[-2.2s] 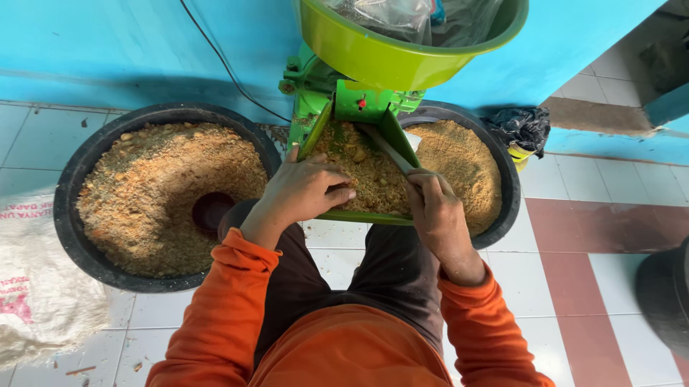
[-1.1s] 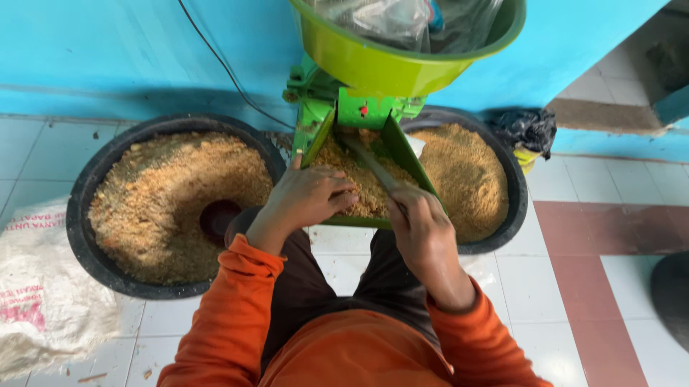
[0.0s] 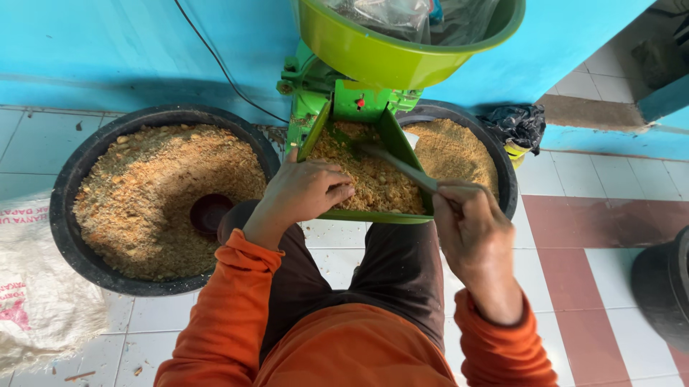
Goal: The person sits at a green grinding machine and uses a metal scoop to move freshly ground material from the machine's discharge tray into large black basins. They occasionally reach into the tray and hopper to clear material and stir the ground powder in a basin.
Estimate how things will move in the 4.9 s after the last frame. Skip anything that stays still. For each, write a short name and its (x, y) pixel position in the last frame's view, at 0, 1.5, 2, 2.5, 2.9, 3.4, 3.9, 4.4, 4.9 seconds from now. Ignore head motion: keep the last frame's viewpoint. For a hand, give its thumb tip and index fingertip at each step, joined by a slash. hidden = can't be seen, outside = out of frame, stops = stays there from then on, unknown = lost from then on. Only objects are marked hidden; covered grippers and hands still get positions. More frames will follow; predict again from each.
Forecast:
long wooden spatula: (409, 171) (451, 181) (407, 162) (403, 167) (411, 157) (392, 161) (378, 155) (372, 163) (396, 163)
left hand: (351, 190)/(346, 182) (340, 177)/(337, 167) (338, 178)/(329, 175) (342, 175)/(334, 166) (341, 178)/(333, 168) (341, 179)/(335, 169) (342, 179)/(335, 170) (341, 178)/(335, 170) (347, 191)/(340, 180)
right hand: (438, 198)/(449, 198) (486, 196)/(505, 193) (434, 184)/(455, 177) (419, 183)/(437, 185) (435, 176)/(451, 177) (401, 186)/(410, 182) (399, 182)/(413, 178) (388, 194)/(399, 189) (417, 192)/(426, 186)

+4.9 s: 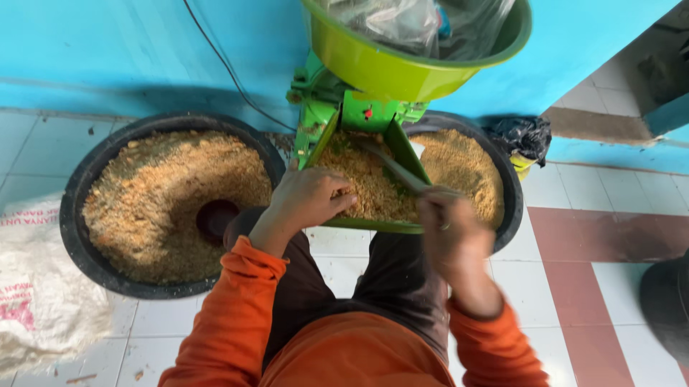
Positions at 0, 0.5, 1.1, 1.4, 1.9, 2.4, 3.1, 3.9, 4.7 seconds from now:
long wooden spatula: (403, 173) (409, 177) (397, 167) (432, 193) (382, 169) (398, 167) (405, 166) (398, 177) (474, 199)
left hand: (354, 200)/(347, 189) (349, 199)/(346, 187) (349, 198)/(345, 185) (351, 198)/(346, 185) (350, 198)/(344, 185) (353, 197)/(347, 185) (351, 200)/(346, 187) (350, 197)/(344, 184) (337, 166)/(330, 174)
right hand: (424, 202)/(433, 196) (431, 201)/(441, 201) (406, 197)/(416, 191) (485, 217)/(498, 216) (392, 202)/(401, 197) (421, 196)/(429, 188) (426, 195)/(432, 191) (429, 213)/(436, 207) (557, 240)/(559, 248)

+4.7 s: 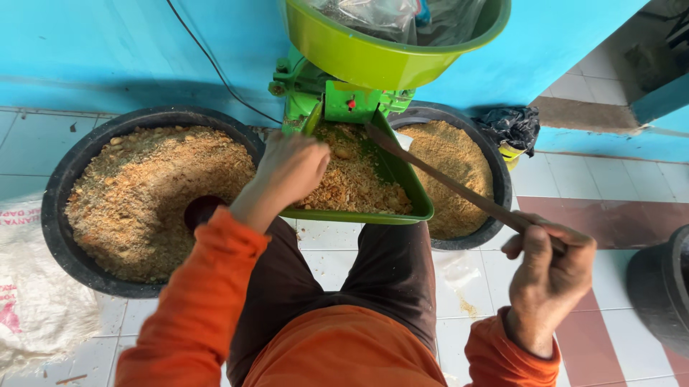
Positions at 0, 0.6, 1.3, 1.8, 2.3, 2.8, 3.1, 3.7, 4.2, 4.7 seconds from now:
long wooden spatula: (458, 188) (484, 202) (448, 203) (459, 228) (423, 202) (427, 202) (432, 204) (526, 209) (445, 210) (432, 218)
left hand: (322, 159)/(316, 167) (360, 161)/(349, 162) (329, 178)/(332, 176) (329, 175)/(324, 175) (327, 173)/(326, 167) (327, 166)/(325, 162) (326, 165)/(324, 160) (322, 159)/(319, 148) (317, 158)/(310, 149) (317, 158)/(306, 147)
right hand: (538, 227)/(541, 235) (580, 261)/(575, 268) (527, 246)/(528, 249) (539, 263)/(541, 266) (459, 236)/(468, 241) (471, 240)/(480, 244) (483, 243)/(489, 247) (613, 270)/(602, 269) (477, 214)/(478, 218) (454, 211)/(457, 215)

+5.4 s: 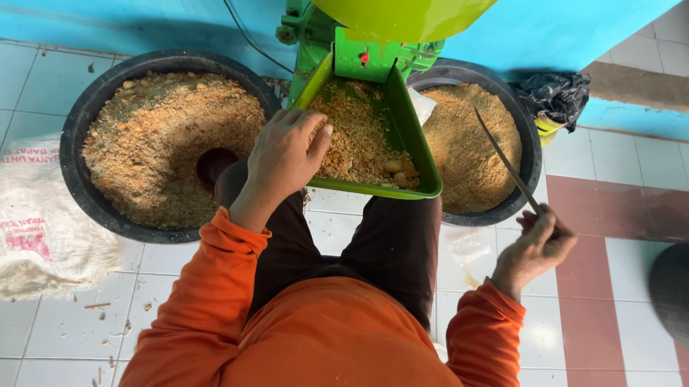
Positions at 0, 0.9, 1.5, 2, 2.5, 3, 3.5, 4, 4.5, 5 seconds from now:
long wooden spatula: (510, 168) (499, 164) (433, 154) (475, 175) (444, 168) (402, 144) (417, 154) (429, 159) (501, 172) (435, 149)
left hand: (329, 128)/(322, 119) (332, 121)/(333, 103) (340, 121)/(338, 121) (389, 158)/(397, 150) (336, 135)/(338, 135) (331, 118)/(330, 118) (328, 109)/(329, 108) (328, 108)/(329, 107) (412, 216)/(431, 171) (419, 140)/(414, 126)
right hand: (551, 217)/(550, 216) (582, 260)/(582, 257) (488, 207)/(505, 207) (556, 231)/(560, 232) (502, 206)/(512, 210) (434, 173)/(441, 175) (462, 199)/(479, 199) (482, 210)/(494, 215) (568, 210)/(552, 210) (476, 158)/(464, 161)

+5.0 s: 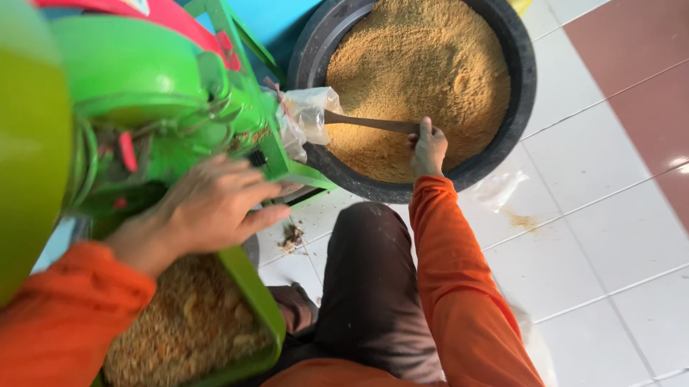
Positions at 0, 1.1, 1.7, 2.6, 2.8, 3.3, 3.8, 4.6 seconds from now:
long wooden spatula: (377, 124) (428, 100) (405, 149) (377, 154) (378, 151) (412, 98) (390, 156) (360, 150)
left hand: (283, 215)/(273, 194) (264, 210)/(260, 201) (263, 210)/(259, 200) (255, 221)/(256, 204) (255, 221)/(254, 203) (260, 213)/(256, 200) (267, 208)/(259, 199) (267, 201)/(262, 193)
right hand: (429, 105)/(420, 113) (465, 95)/(471, 97) (425, 174)/(426, 165) (394, 155)/(392, 148) (395, 153)/(393, 146) (421, 116)/(428, 118) (421, 164)/(419, 163) (371, 165)/(371, 163)

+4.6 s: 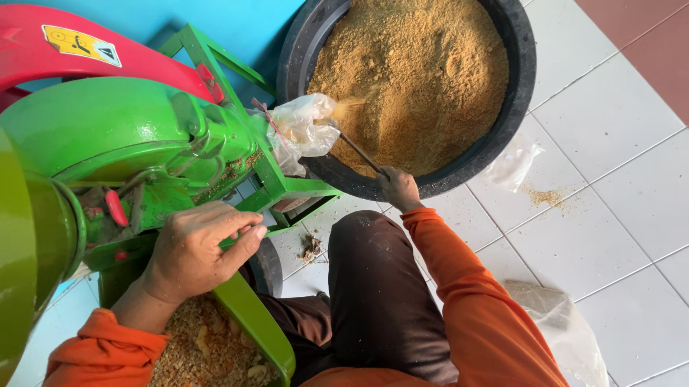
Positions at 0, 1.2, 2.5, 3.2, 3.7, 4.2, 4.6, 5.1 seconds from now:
long wooden spatula: (360, 153) (359, 107) (461, 95) (429, 113) (433, 117) (387, 105) (366, 89) (372, 101)
left hand: (261, 230)/(256, 223) (263, 237)/(256, 228) (259, 247)/(247, 221) (279, 258)/(266, 235) (294, 259)/(284, 239) (363, 161)/(363, 161) (333, 138)/(313, 123) (340, 137)/(331, 132)
right hand: (372, 166)/(373, 164) (387, 80)/(395, 87) (513, 87)/(510, 89) (471, 120)/(459, 120) (487, 111)/(478, 107) (442, 86)/(426, 86) (421, 72)/(408, 65) (422, 75)/(409, 71)

